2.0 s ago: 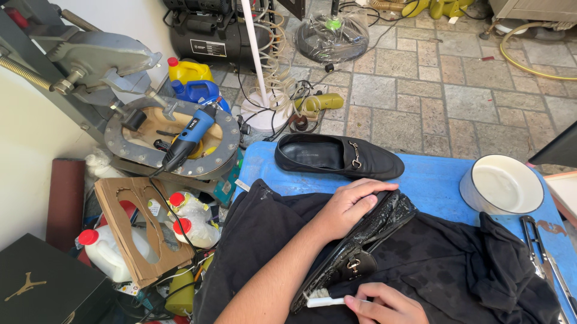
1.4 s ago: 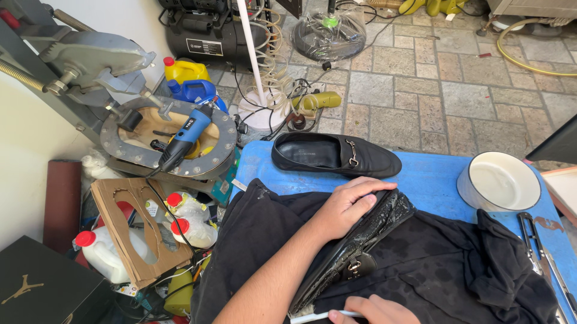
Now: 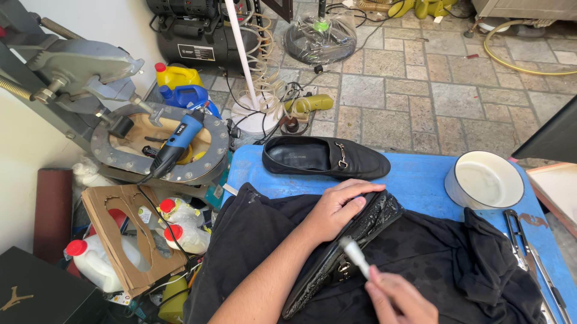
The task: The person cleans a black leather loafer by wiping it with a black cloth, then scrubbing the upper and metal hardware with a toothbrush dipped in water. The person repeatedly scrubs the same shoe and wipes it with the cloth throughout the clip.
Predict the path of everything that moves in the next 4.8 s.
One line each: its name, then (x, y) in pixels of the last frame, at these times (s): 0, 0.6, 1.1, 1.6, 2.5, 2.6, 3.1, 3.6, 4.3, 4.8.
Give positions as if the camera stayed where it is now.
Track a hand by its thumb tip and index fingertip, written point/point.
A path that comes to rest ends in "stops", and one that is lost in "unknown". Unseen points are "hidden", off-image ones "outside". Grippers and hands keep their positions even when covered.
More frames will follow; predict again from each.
white toothbrush: (362, 265) (322, 318) outside (374, 271) (331, 318) (357, 289) (374, 270) (387, 254) (516, 194) (531, 183)
black leather loafer with metal buckle: (343, 251) (344, 247) (345, 250) (347, 257) (353, 253) (353, 253) (357, 251) (357, 250) (362, 244) (364, 245)
left hand: (363, 200)/(379, 188) (365, 203)/(379, 188) (370, 208)/(382, 189) (375, 211)/(386, 193) (376, 212)/(387, 194) (375, 210)/(387, 194) (374, 203)/(387, 195) (374, 200)/(386, 192) (379, 205)/(387, 184) (379, 205)/(387, 187)
right hand: (366, 281)/(370, 274) (343, 319)/(340, 309) (361, 306)/(363, 296) (391, 287)/(390, 281) (375, 303)/(374, 297) (379, 293)/(379, 289) (391, 284)/(389, 273) (408, 262)/(405, 254) (526, 202)/(525, 197) (536, 203)/(533, 188)

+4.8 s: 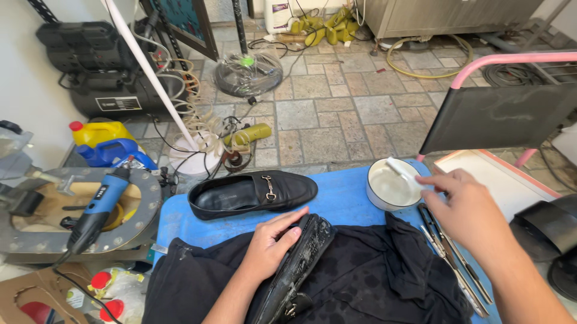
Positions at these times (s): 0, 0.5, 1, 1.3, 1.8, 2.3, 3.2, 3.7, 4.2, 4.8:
white toothbrush: (413, 180) (345, 230) (350, 226) (347, 228) (341, 231) (336, 239) (393, 178) (394, 177) (396, 208) (323, 258)
black leather loafer with metal buckle: (292, 272) (293, 269) (294, 271) (293, 270) (287, 274) (283, 274) (287, 268) (287, 270) (279, 277) (276, 285)
left hand: (298, 230)/(304, 210) (297, 228)/(304, 208) (299, 230)/(305, 210) (299, 230)/(305, 211) (293, 231)/(299, 208) (290, 227)/(296, 206) (290, 231)/(291, 207) (283, 235)/(286, 210) (281, 237)/(285, 211) (285, 245)/(288, 216)
right hand: (420, 196)/(416, 183) (356, 237)/(351, 230) (360, 236)/(356, 227) (357, 237)/(353, 227) (349, 243)/(344, 233) (345, 250)/(340, 239) (402, 193)/(405, 184) (406, 185)/(403, 178) (399, 226)/(399, 209) (336, 270)/(331, 258)

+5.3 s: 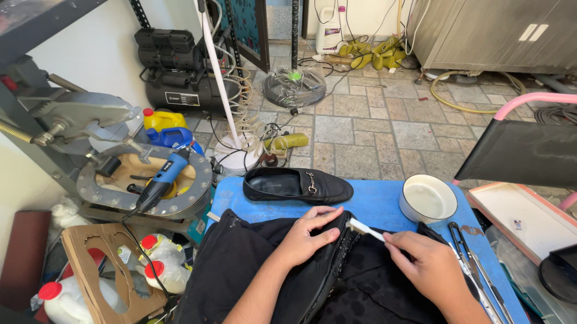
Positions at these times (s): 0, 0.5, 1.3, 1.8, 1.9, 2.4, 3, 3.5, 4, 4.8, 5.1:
white toothbrush: (379, 236) (364, 243) (334, 306) (317, 321) outside (308, 323) (354, 281) (418, 246) (444, 207) (386, 252) outside
black leather loafer with metal buckle: (327, 265) (322, 259) (317, 261) (316, 262) (315, 262) (315, 262) (326, 252) (326, 252) (326, 252) (315, 258) (315, 260)
left hand: (337, 234)/(342, 211) (327, 223)/(332, 200) (325, 221)/(332, 200) (323, 218)/(334, 202) (323, 218)/(335, 202) (323, 217)/(334, 202) (331, 238)/(328, 224) (405, 293)/(400, 268) (317, 208)/(318, 202) (325, 217)/(334, 199) (325, 218)/(334, 199)
right hand: (387, 252)/(388, 243) (371, 260)/(370, 251) (335, 316)/(341, 319) outside/(324, 317) outside/(316, 319) (324, 323)/(319, 315) (366, 291)/(363, 282) (410, 266)/(423, 249) (457, 219)/(457, 213) (395, 268)/(395, 255) (335, 321)/(337, 309)

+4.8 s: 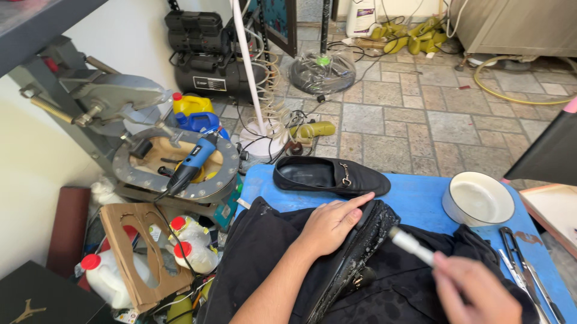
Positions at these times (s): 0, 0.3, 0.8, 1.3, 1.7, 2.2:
white toothbrush: (427, 256) outside (335, 323) (353, 293) (355, 293) (378, 259)
right hand: (437, 273)/(438, 260) (364, 321)/(367, 309) (359, 322)/(345, 313) (370, 301)/(364, 291) (369, 296)/(367, 292) (389, 279)/(390, 271)

